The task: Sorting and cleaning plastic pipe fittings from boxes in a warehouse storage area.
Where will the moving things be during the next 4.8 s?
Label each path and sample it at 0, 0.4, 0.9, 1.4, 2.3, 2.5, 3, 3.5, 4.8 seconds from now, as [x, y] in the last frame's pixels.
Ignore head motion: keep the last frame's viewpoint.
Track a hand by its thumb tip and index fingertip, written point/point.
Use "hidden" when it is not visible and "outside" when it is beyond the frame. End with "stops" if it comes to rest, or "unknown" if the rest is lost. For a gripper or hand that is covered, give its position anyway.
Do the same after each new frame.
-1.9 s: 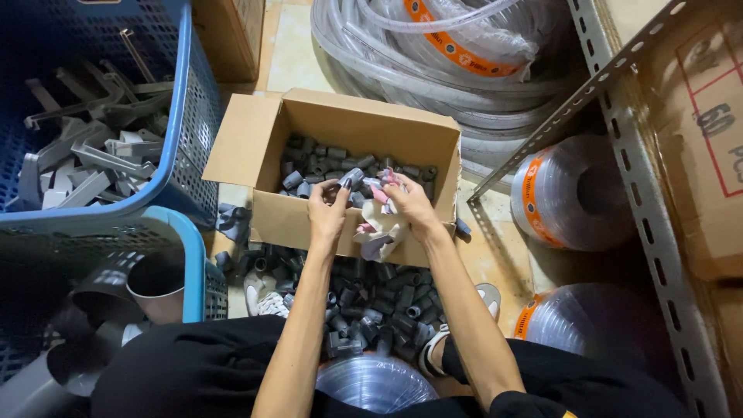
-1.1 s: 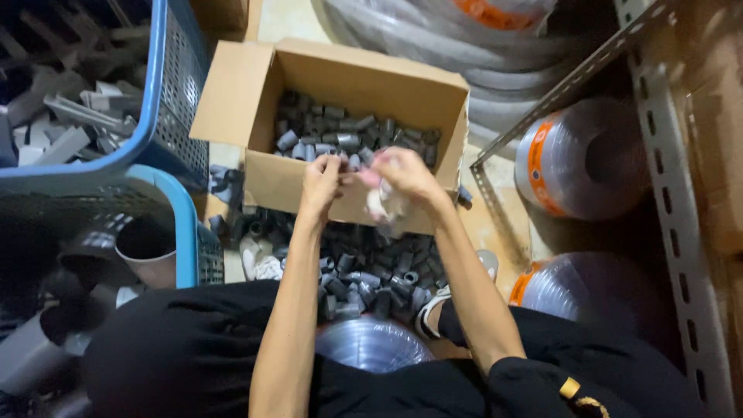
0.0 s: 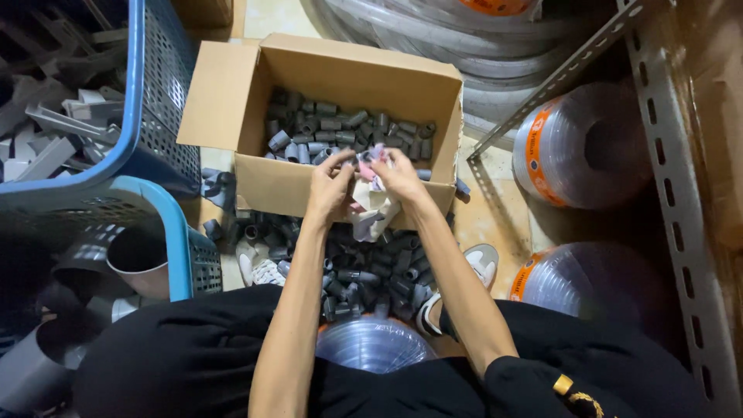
pink and white cloth rag: [374, 200] [370, 267] [353, 273] [373, 194] [376, 291] [377, 272] [390, 230] [356, 281] [389, 208]
handful of gray pipe fittings: hidden hidden [328, 256] [349, 144] hidden hidden hidden hidden hidden
handful of gray pipe fittings: hidden hidden hidden hidden [347, 263] [344, 243] [343, 162] hidden hidden
left hand: [351, 169]/[352, 155] [322, 258]/[318, 261] [329, 259]/[328, 257] [336, 171]/[315, 140] [345, 263]/[341, 259] [344, 245]/[347, 242] [339, 160]/[339, 168] [332, 273]/[330, 262] [338, 158]/[344, 165]
right hand: [364, 168]/[370, 158] [339, 248]/[340, 239] [331, 261]/[330, 249] [368, 155]/[365, 143] [348, 277]/[355, 269] [345, 269]/[347, 254] [359, 195]/[366, 206] [328, 274]/[334, 260] [378, 158]/[373, 156]

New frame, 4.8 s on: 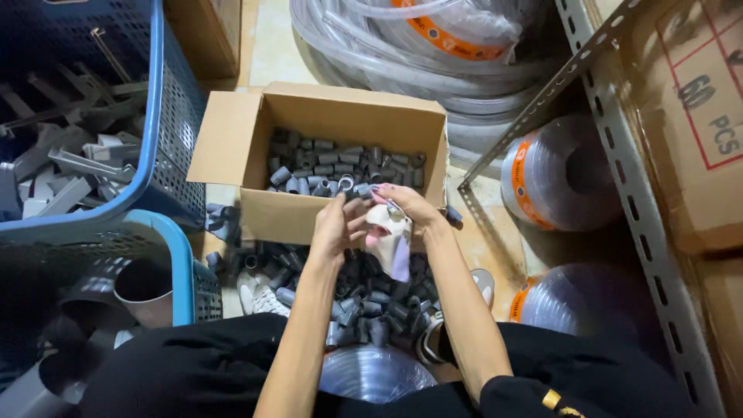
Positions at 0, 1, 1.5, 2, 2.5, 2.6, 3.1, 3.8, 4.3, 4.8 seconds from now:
pink and white cloth rag: [389, 236] [374, 304] [393, 233] [368, 234] [389, 280] [389, 283] [377, 299] [370, 211] [372, 288] [385, 284]
handful of gray pipe fittings: hidden [348, 286] [350, 198] hidden hidden hidden hidden hidden hidden hidden
handful of gray pipe fittings: hidden hidden hidden hidden hidden hidden [344, 283] [357, 158] hidden hidden
left hand: [341, 192]/[347, 198] [350, 299]/[345, 288] [343, 204]/[335, 187] [347, 197]/[351, 197] [339, 287]/[332, 286] [338, 289]/[331, 287] [353, 301]/[342, 300] [350, 164]/[353, 170] [333, 287]/[330, 287] [350, 290]/[344, 292]
right hand: [377, 191]/[373, 189] [354, 302]/[355, 290] [380, 181]/[373, 201] [369, 190]/[365, 198] [346, 275]/[351, 276] [351, 275]/[356, 280] [353, 293]/[353, 288] [379, 178]/[375, 154] [351, 280]/[342, 270] [351, 287]/[354, 283]

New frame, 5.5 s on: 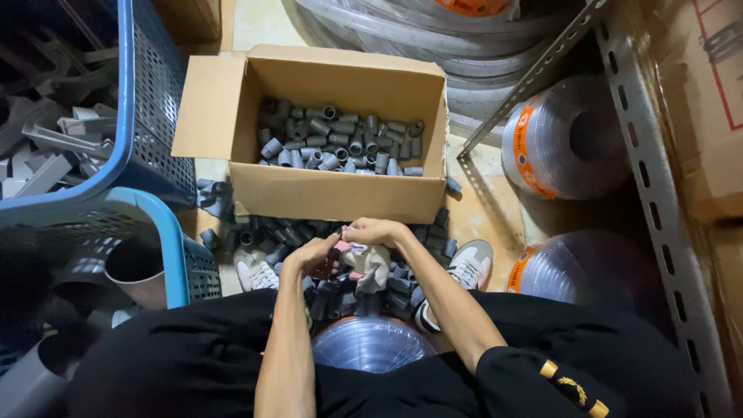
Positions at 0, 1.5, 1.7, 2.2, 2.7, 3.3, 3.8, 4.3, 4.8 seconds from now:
pink and white cloth rag: [368, 264] [376, 246] [361, 265] [362, 274] [371, 214] [390, 271] [349, 268] [372, 219] [403, 252]
handful of gray pipe fittings: hidden hidden hidden [328, 263] [344, 164] hidden hidden hidden hidden
left hand: [338, 235]/[338, 259] [316, 224]/[323, 226] [329, 267]/[313, 262] [335, 255]/[332, 268] [334, 171]/[328, 152] [338, 273]/[328, 266] [313, 236]/[314, 242] [333, 225]/[329, 238] [347, 261]/[340, 264]
right hand: [343, 239]/[348, 242] [347, 228]/[355, 232] [342, 255]/[347, 251] [335, 276]/[343, 268] [355, 182]/[356, 178] [348, 259]/[353, 265] [317, 232]/[320, 246] [353, 190]/[356, 186] [365, 234]/[371, 234]

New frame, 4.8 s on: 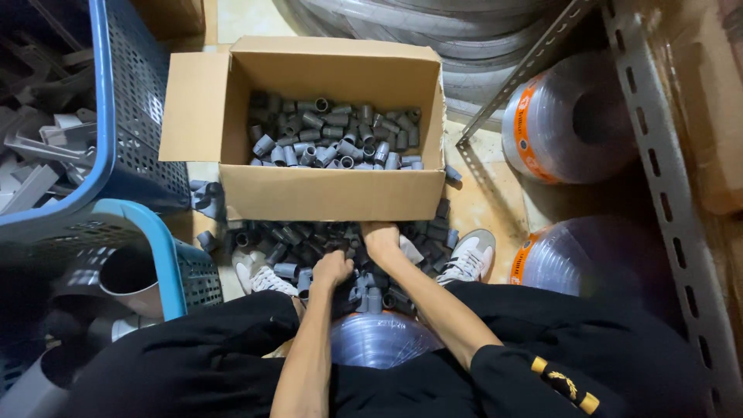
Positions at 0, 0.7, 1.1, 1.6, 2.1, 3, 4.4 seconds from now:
pink and white cloth rag: [406, 250] [350, 273] [353, 190] [390, 251] [357, 264] [362, 267] [386, 272]
handful of gray pipe fittings: hidden [321, 260] [331, 155] hidden hidden hidden hidden
left hand: [349, 261]/[342, 264] [327, 248]/[327, 263] [317, 169]/[323, 174] [326, 259]/[322, 264] [327, 247]/[323, 257] [329, 257]/[328, 264] [359, 281]/[350, 269]
right hand: [367, 233]/[373, 232] [328, 246]/[338, 250] [343, 153]/[355, 151] [348, 238]/[339, 229] [338, 251]/[343, 247] [344, 260]/[344, 230] [362, 268]/[368, 261]

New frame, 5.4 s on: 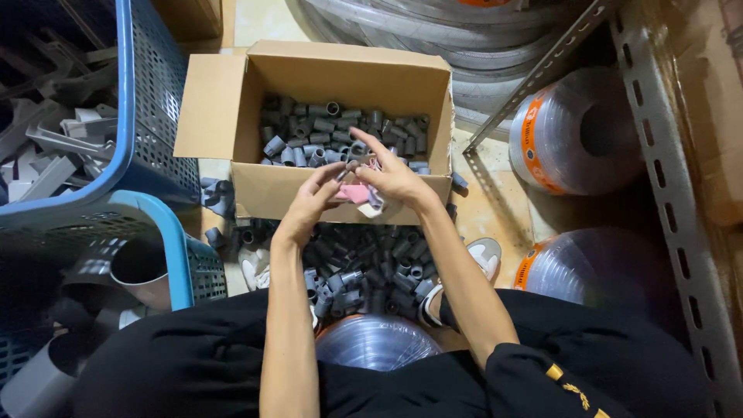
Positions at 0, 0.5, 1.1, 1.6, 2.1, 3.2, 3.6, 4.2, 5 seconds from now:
pink and white cloth rag: [365, 195] [374, 270] [391, 265] [362, 198] [382, 248] [384, 236] [367, 212] [372, 281] [372, 215]
handful of gray pipe fittings: hidden hidden [355, 260] [332, 175] hidden hidden hidden hidden hidden
handful of gray pipe fittings: hidden hidden hidden hidden hidden [351, 206] [354, 169] hidden hidden
left hand: [342, 181]/[345, 163] [336, 259]/[328, 256] [355, 267]/[345, 267] [327, 174]/[336, 176] [343, 215]/[335, 230] [350, 223]/[344, 229] [357, 185]/[363, 181] [346, 278]/[341, 279] [342, 190]/[344, 199]
right hand: [356, 184]/[347, 140] [360, 257]/[361, 250] [363, 272]/[369, 257] [369, 152]/[365, 156] [358, 224]/[351, 229] [349, 189]/[352, 204] [355, 167]/[355, 176] [356, 300]/[355, 273] [365, 169]/[359, 181]

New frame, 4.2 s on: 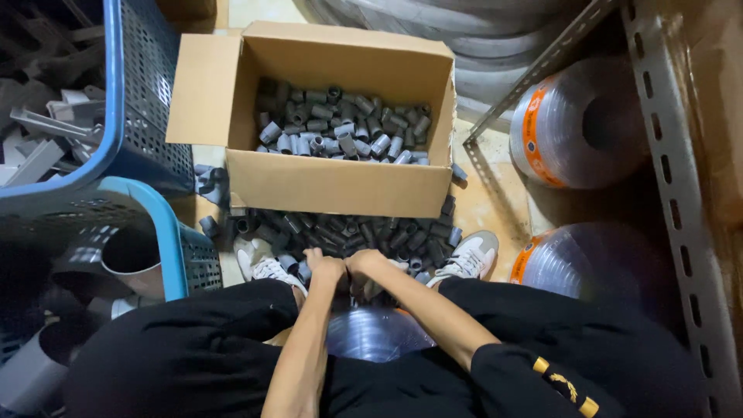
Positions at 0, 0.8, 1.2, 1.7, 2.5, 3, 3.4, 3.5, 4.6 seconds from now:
pink and white cloth rag: [369, 279] [371, 214] [360, 201] [375, 266] [382, 239] [374, 243] [397, 266] [394, 268] [355, 221]
left hand: [343, 276]/[338, 277] [341, 188]/[343, 197] [324, 173]/[329, 178] [344, 271]/[340, 271] [346, 197]/[334, 211] [341, 206]/[348, 214] [351, 282]/[337, 269] [349, 287]/[337, 271] [330, 197]/[333, 205]
right hand: [354, 298]/[352, 271] [364, 167]/[358, 178] [359, 160]/[360, 177] [345, 267]/[353, 256] [359, 206]/[362, 216] [353, 225]/[349, 223] [352, 263]/[353, 260] [350, 262]/[353, 261] [328, 199]/[343, 195]

